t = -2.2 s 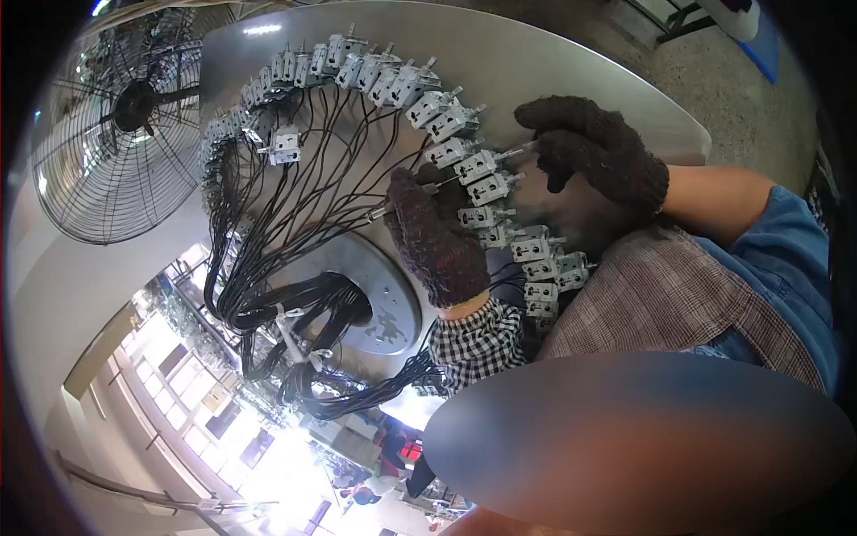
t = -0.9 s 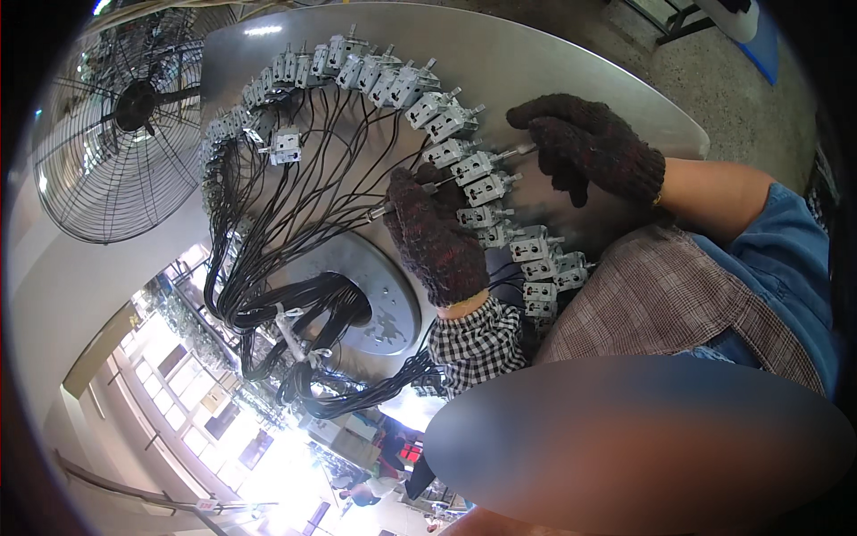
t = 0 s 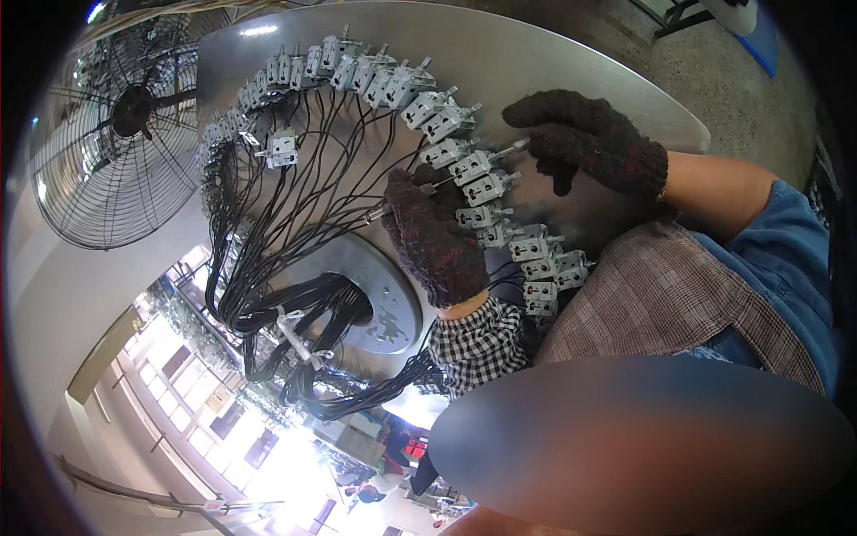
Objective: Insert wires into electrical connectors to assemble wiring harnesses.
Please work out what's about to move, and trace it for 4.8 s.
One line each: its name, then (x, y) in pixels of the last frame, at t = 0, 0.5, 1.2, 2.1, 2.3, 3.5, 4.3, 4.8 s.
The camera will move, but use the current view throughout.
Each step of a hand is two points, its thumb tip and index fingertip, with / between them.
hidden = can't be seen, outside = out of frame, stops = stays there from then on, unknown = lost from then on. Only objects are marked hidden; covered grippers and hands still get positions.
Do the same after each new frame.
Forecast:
slim metal screwdriver with end cap: (407, 200) (410, 197) (411, 196) (409, 200) (404, 198) (409, 199) (407, 206) (419, 217)
small metal screwdriver: (525, 142) (526, 141) (518, 147) (509, 151) (516, 136) (522, 141) (540, 143) (541, 166)
left hand: (403, 189)/(410, 165) (414, 187)/(423, 162) (447, 181)/(421, 170) (441, 190)/(421, 173) (430, 184)/(427, 169) (405, 189)/(419, 170) (401, 193)/(418, 180) (407, 210)/(430, 196)
right hand: (540, 136)/(517, 122) (543, 119)/(519, 96) (530, 127)/(510, 115) (521, 135)/(498, 106) (524, 123)/(507, 104) (533, 123)/(512, 99) (559, 132)/(531, 102) (559, 155)/(530, 125)

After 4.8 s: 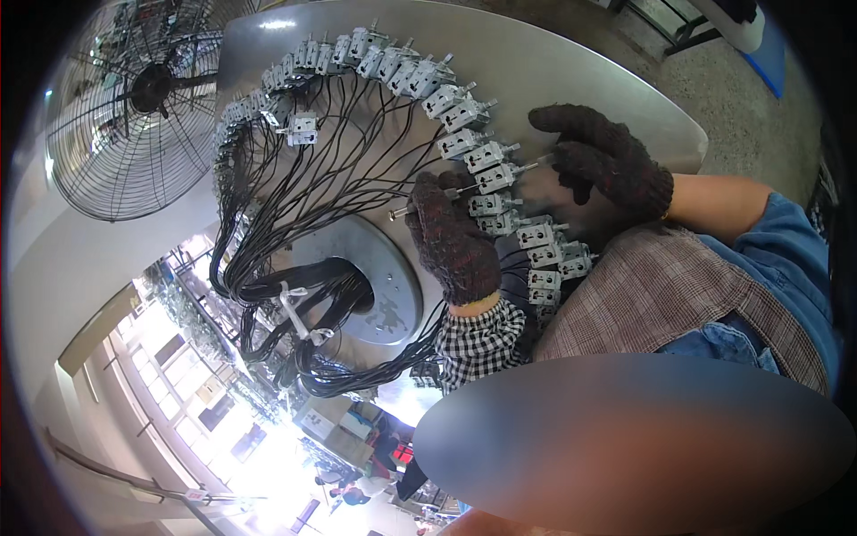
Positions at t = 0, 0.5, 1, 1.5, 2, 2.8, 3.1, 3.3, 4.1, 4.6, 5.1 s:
slim metal screwdriver with end cap: (430, 201) (433, 204) (434, 203) (434, 202) (435, 202) (437, 200) (437, 197) (437, 199) (435, 201) (424, 219) (437, 220)
small metal screwdriver: (548, 159) (546, 157) (543, 165) (544, 165) (546, 162) (549, 160) (548, 159) (549, 160) (544, 160) (556, 170) (558, 189)
left hand: (419, 192)/(441, 182) (430, 196)/(441, 178) (428, 195)/(441, 177) (429, 194)/(439, 175) (430, 190)/(441, 176) (430, 189)/(447, 175) (438, 182)/(460, 172) (433, 188)/(445, 173) (431, 188)/(450, 171) (438, 201)/(447, 195) (431, 208)/(450, 196)
right hand: (565, 149)/(540, 121) (565, 148)/(539, 116) (556, 154)/(536, 126) (562, 164)/(542, 138) (558, 185)/(549, 139) (551, 139)/(537, 122) (553, 137)/(536, 120) (555, 136)/(538, 119) (558, 151)/(534, 116) (579, 172)/(559, 137) (568, 192)/(563, 171)

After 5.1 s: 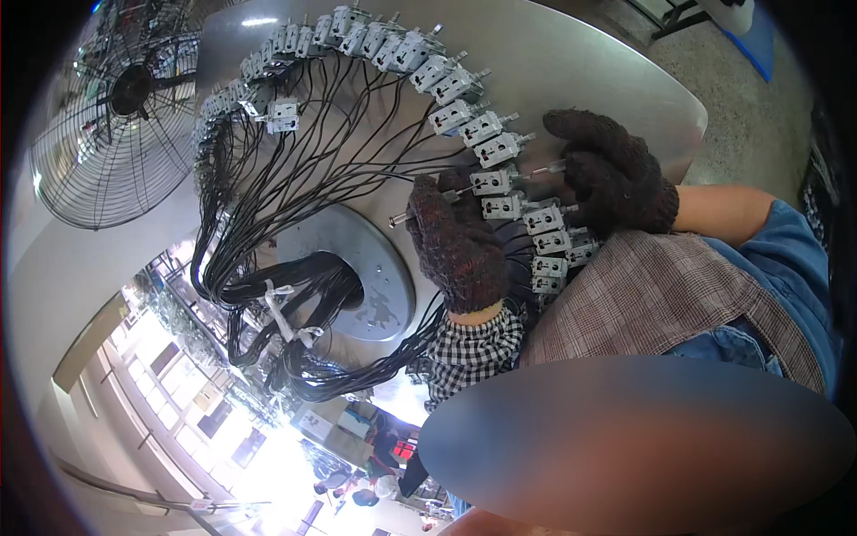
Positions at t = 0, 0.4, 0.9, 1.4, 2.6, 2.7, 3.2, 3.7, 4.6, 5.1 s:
slim metal screwdriver with end cap: (430, 205) (434, 207) (437, 206) (437, 202) (436, 201) (437, 201) (437, 200) (437, 201) (436, 234) (449, 230)
small metal screwdriver: (560, 166) (553, 177) (557, 171) (557, 171) (558, 169) (559, 169) (559, 168) (559, 167) (575, 188) (576, 192)
left hand: (423, 192)/(443, 179) (420, 201)/(436, 177) (423, 198)/(452, 173) (430, 186)/(468, 168) (424, 192)/(459, 167) (425, 190)/(459, 168) (422, 190)/(454, 168) (425, 187)/(464, 167) (436, 223)/(444, 193) (448, 223)/(455, 194)
right hand: (569, 170)/(565, 146) (568, 177)/(556, 139) (565, 172)/(563, 136) (563, 178)/(561, 137) (565, 179)/(565, 153) (565, 179)/(568, 155) (566, 183)/(571, 159) (569, 187)/(571, 160) (587, 184)/(589, 155) (593, 198)/(590, 156)

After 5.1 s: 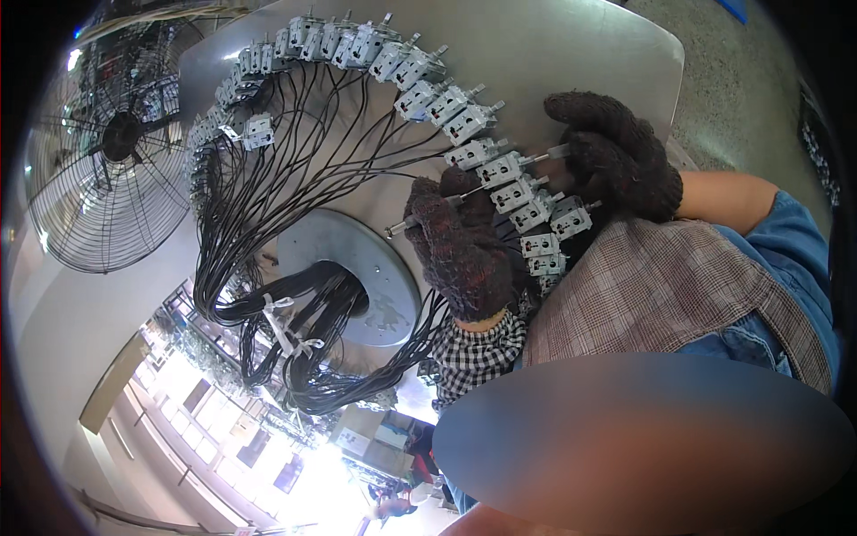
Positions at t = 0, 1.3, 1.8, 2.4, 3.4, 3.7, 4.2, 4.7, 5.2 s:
slim metal screwdriver with end cap: (431, 212) (432, 196) (432, 196) (433, 197) (433, 200) (446, 226) (454, 235) (453, 234) (451, 224)
small metal screwdriver: (558, 151) (553, 146) (554, 146) (555, 146) (558, 144) (573, 156) (578, 172) (571, 175) (571, 169)
left hand: (427, 204)/(432, 175) (426, 189)/(431, 169) (434, 193)/(436, 166) (427, 189)/(435, 165) (427, 193)/(435, 168) (431, 223)/(443, 196) (453, 231)/(458, 198) (444, 231)/(456, 200) (445, 217)/(454, 193)
right hand: (578, 154)/(565, 111) (571, 152)/(562, 116) (573, 148)/(558, 116) (567, 159)/(567, 125) (580, 149)/(574, 108) (588, 169)/(580, 113) (601, 159)/(577, 122) (597, 163)/(570, 130) (592, 160)/(566, 130)

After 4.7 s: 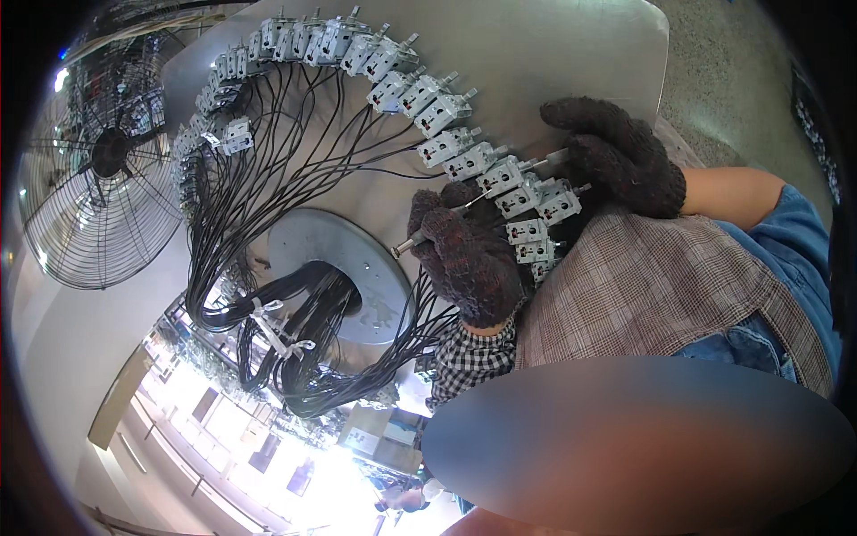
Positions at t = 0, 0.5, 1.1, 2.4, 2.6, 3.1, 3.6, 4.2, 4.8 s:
slim metal screwdriver with end cap: (437, 225) (434, 215) (436, 212) (436, 215) (448, 229) (460, 239) stops
small metal screwdriver: (557, 157) (557, 150) (555, 147) (558, 147) (575, 149) (580, 171) (574, 168) stops
left hand: (426, 222)/(438, 190) (427, 208)/(436, 183) (429, 202)/(447, 179) (431, 203)/(444, 182) (441, 221)/(457, 198) (447, 244)/(451, 208) (448, 236)/(462, 203) (448, 232)/(478, 197) (449, 230)/(460, 203)
right hand: (583, 142)/(553, 110) (578, 139)/(549, 110) (571, 153)/(559, 111) (577, 193)/(569, 126) (589, 186)/(586, 124) (597, 159)/(573, 119) (596, 170)/(567, 121) (595, 161)/(561, 114) (583, 186)/(555, 125)

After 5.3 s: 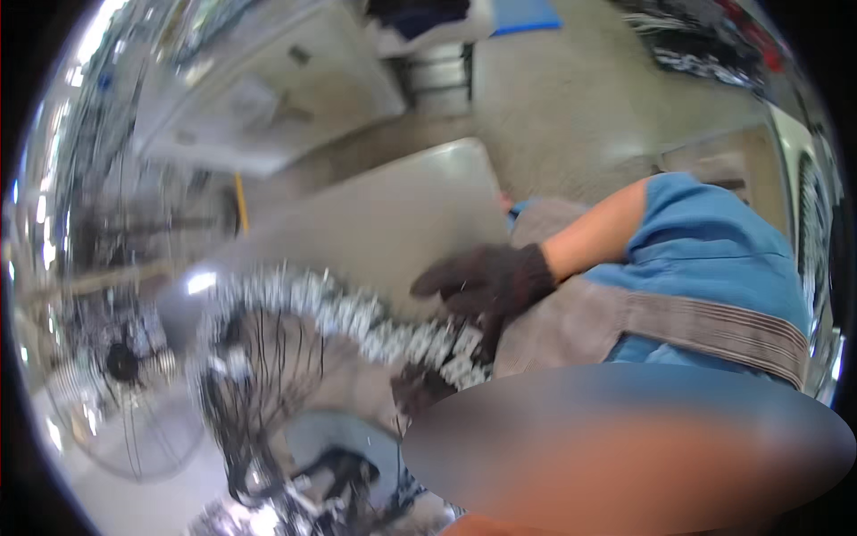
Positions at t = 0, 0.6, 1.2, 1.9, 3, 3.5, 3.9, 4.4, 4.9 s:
slim metal screwdriver with end cap: (417, 382) (423, 374) (412, 388) (413, 389) (426, 404) (409, 387) (372, 352) (407, 396) (385, 386)
small metal screwdriver: hidden hidden (458, 312) (455, 314) (468, 316) (416, 288) (373, 250) (376, 258) (396, 278)
left hand: (424, 369)/(415, 360) (437, 364)/(426, 356) (408, 388)/(413, 366) (410, 389)/(406, 367) (421, 410)/(423, 381) (412, 385)/(403, 364) (372, 340)/(381, 318) (410, 395)/(398, 373) (388, 381)/(376, 356)
right hand: (452, 306)/(432, 298) (459, 286)/(436, 278) (469, 299)/(431, 291) (465, 303)/(434, 301) (472, 306)/(445, 304) (413, 272)/(395, 279) (372, 233)/(354, 245) (378, 240)/(358, 245) (394, 259)/(381, 268)

